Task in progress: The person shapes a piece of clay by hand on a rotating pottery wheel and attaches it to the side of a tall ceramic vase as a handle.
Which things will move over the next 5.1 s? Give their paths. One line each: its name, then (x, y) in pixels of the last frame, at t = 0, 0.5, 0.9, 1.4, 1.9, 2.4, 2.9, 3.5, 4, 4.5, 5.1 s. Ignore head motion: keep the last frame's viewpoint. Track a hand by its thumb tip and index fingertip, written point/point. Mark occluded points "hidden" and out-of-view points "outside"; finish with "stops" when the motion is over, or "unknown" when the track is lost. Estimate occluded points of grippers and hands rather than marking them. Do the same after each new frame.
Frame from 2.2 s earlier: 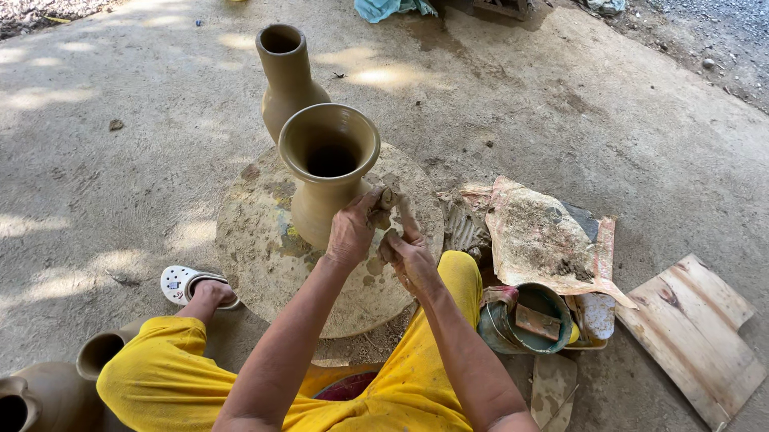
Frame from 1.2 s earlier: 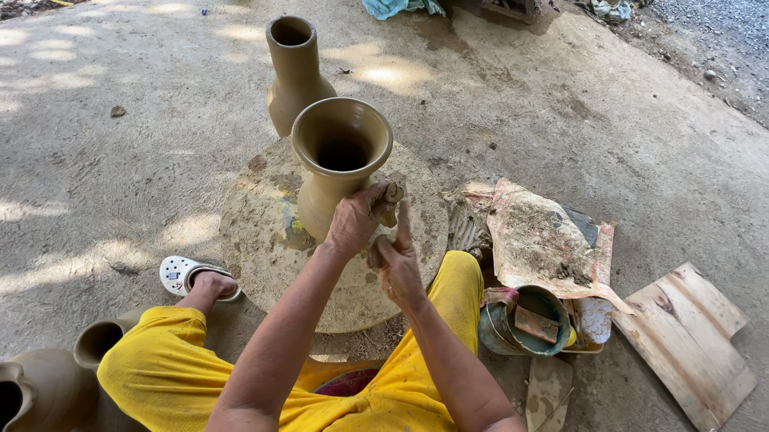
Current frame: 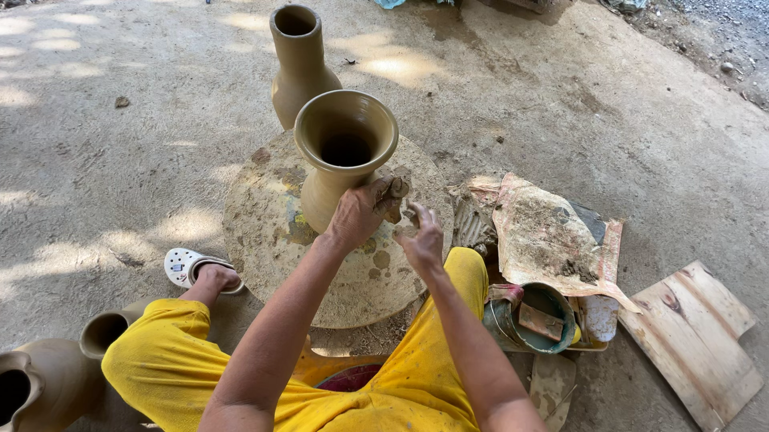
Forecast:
right hand: (397, 235)/(409, 206) (375, 263)/(382, 226) (378, 255)/(380, 221) (378, 248)/(371, 229) (411, 223)/(410, 219) (389, 221)/(395, 216) (388, 217)/(391, 218) (390, 226)/(393, 208) (380, 226)/(399, 210) (390, 228)/(405, 211) (393, 232)/(397, 229)

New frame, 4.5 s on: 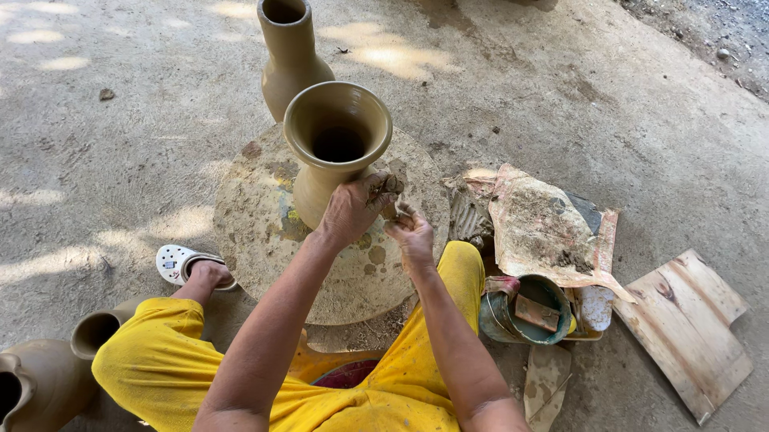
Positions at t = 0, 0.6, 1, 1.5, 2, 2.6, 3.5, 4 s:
left hand: (391, 199)/(384, 180) (388, 199)/(378, 180) (389, 198)/(380, 177) (387, 198)/(380, 174) (389, 199)/(380, 176) (385, 191)/(378, 174) (340, 296)/(342, 282) (339, 294)/(339, 280)
right hand: (387, 223)/(401, 205) (390, 227)/(393, 223) (380, 236)/(408, 219) (383, 224)/(398, 208) (389, 216)/(390, 204) (384, 219)/(397, 203) (392, 190)/(406, 163) (391, 243)/(404, 215)

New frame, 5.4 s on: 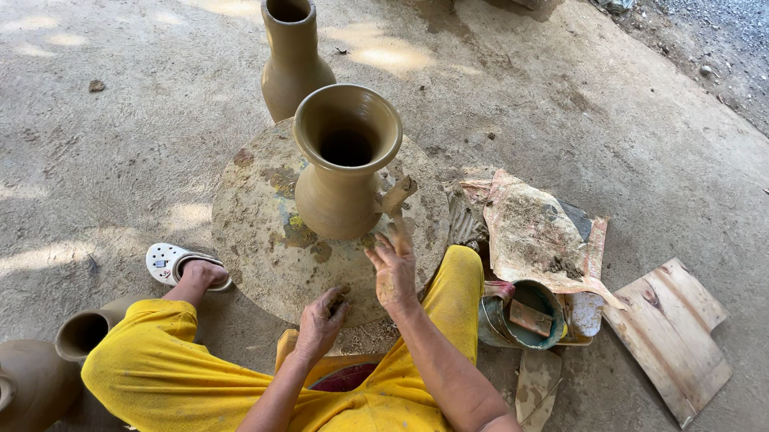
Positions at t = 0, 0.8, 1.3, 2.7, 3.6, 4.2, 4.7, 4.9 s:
left hand: (347, 303)/(346, 287) (349, 307)/(346, 291) (346, 307)/(344, 290) (344, 307)/(342, 290) (346, 309)/(343, 292) (364, 262)/(362, 246) (408, 214)/(394, 176) (403, 205)/(402, 169)
right hand: (380, 247)/(398, 215) (391, 231)/(411, 208) (412, 232)/(433, 207) (386, 242)/(385, 237) (373, 250)/(394, 217) (403, 238)/(402, 236) (404, 265)/(410, 235) (397, 256)/(409, 220)

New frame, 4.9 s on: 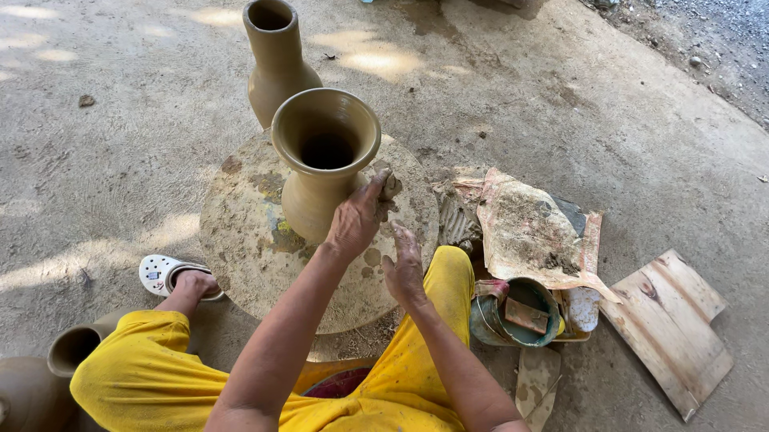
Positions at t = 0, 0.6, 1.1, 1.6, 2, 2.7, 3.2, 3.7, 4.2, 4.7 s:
right hand: (386, 255)/(395, 219) (372, 252)/(389, 211) (376, 256)/(392, 214) (361, 257)/(385, 212) (369, 262)/(391, 220) (374, 244)/(407, 208) (377, 243)/(401, 216) (368, 229)/(391, 194) (386, 218)/(380, 218) (392, 220)/(392, 215)

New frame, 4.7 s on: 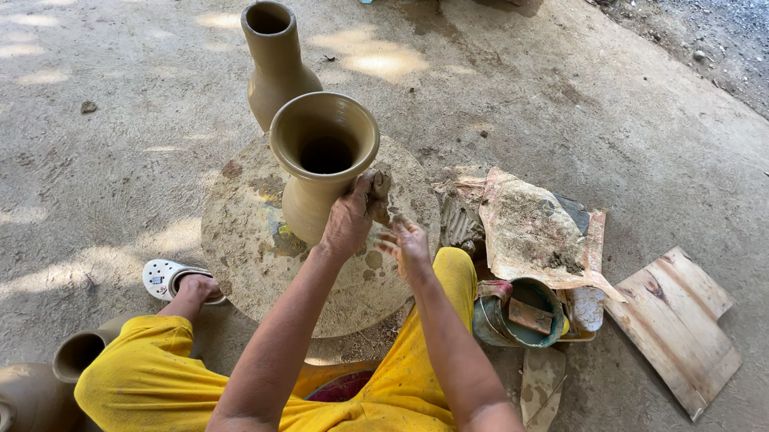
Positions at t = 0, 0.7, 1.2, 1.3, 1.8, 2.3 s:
left hand: (381, 201)/(373, 174) (372, 200)/(372, 174) (381, 195)/(379, 178) (382, 197)/(372, 172) (332, 298)/(329, 284) (341, 347)/(325, 300)
right hand: (395, 221)/(395, 216) (383, 226)/(401, 195) (391, 227)/(416, 202) (404, 232)/(422, 212) (379, 219)/(398, 202) (383, 213)/(402, 196)

